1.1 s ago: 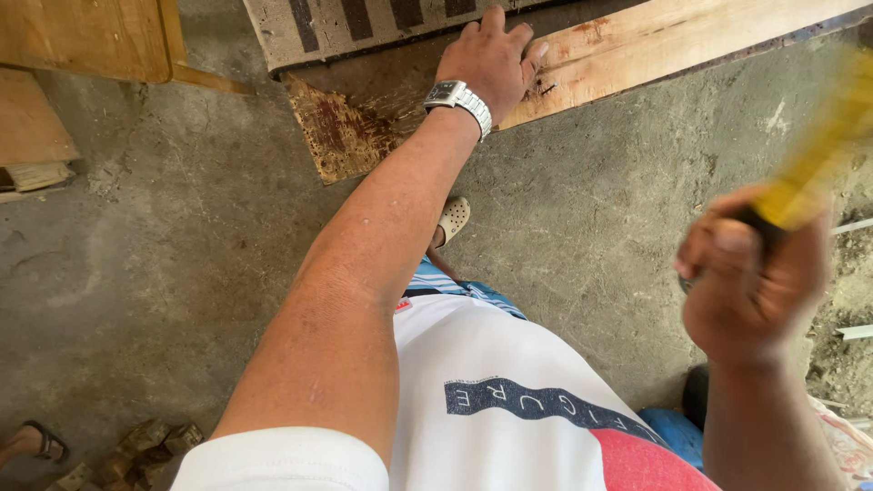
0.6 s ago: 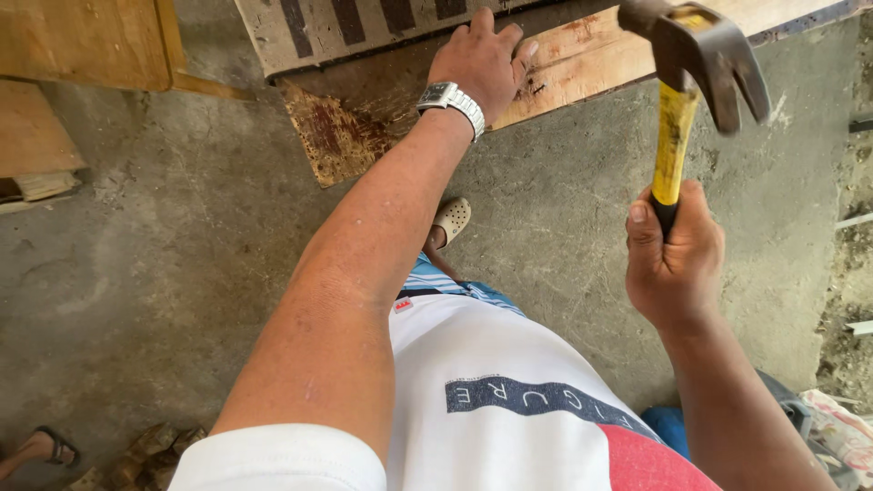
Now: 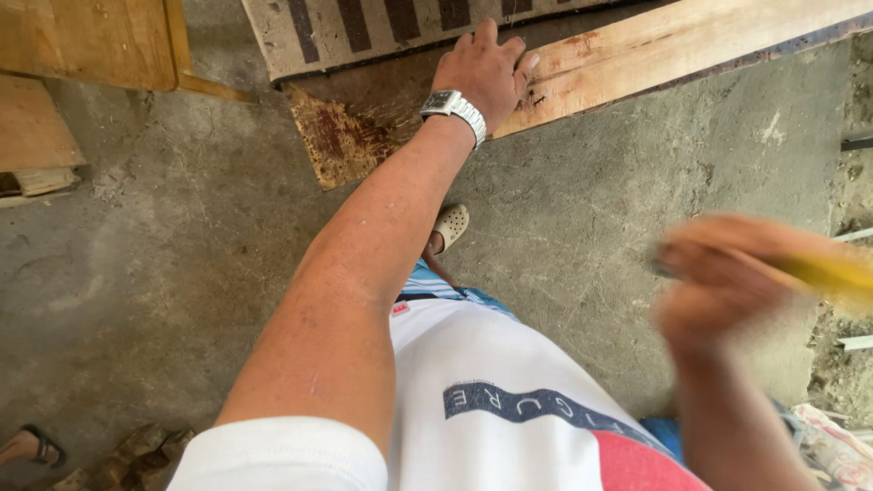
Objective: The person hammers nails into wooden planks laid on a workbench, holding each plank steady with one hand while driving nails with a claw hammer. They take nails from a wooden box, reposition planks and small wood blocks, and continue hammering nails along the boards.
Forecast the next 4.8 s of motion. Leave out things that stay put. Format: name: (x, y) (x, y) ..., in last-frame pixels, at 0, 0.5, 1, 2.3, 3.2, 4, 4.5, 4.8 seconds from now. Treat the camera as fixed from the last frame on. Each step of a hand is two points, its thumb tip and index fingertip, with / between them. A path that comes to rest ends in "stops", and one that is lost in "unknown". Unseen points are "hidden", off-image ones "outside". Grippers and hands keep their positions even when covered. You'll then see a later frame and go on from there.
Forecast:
claw hammer with yellow and black handle: (825, 273) (593, 154) (580, 166) (624, 62) (610, 18) (613, 67) (616, 107) (619, 77)
left hand: (529, 62)/(512, 54) (532, 62)/(514, 55) (533, 57)/(518, 50) (517, 152)/(488, 68) (531, 151)/(499, 69) (503, 103)/(488, 109) (501, 58)/(488, 41) (510, 53)/(511, 52)
right hand: (690, 206)/(669, 221) (593, 215)/(606, 224) (584, 221)/(599, 233) (615, 153)/(639, 137) (593, 50)/(609, 29) unknown

